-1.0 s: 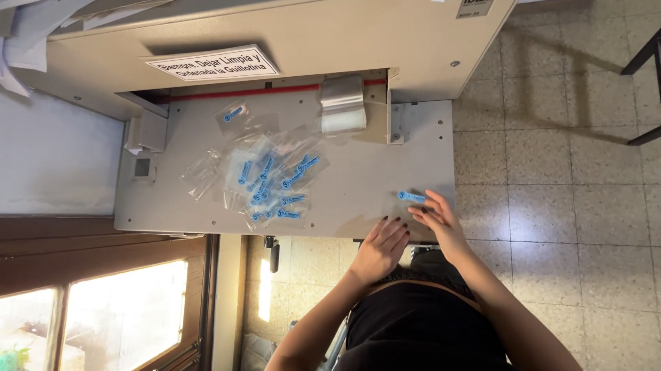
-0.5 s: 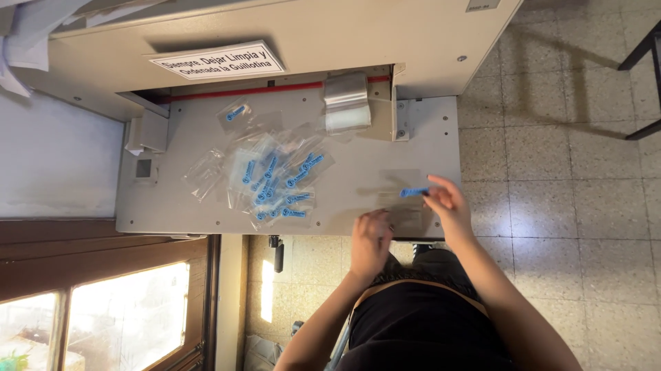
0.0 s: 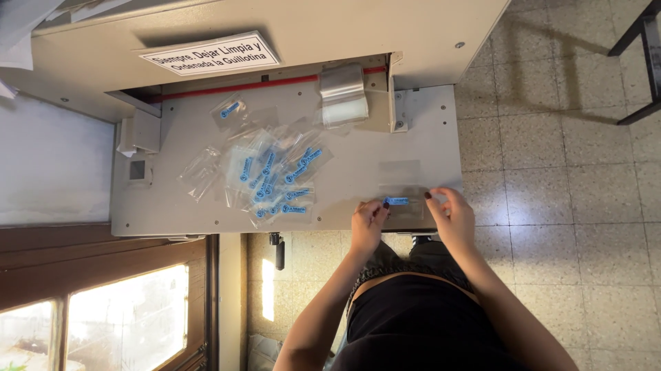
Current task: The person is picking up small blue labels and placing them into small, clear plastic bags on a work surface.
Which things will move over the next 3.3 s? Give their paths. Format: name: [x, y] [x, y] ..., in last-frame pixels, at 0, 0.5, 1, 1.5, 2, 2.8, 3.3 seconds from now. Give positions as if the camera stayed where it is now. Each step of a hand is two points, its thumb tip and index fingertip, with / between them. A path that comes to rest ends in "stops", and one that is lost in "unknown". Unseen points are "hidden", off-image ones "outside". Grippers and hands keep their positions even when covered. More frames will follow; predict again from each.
right hand: [424, 198]/[429, 191] [412, 208]/[414, 209] [414, 206]/[417, 208] [416, 207]/[418, 210] stops

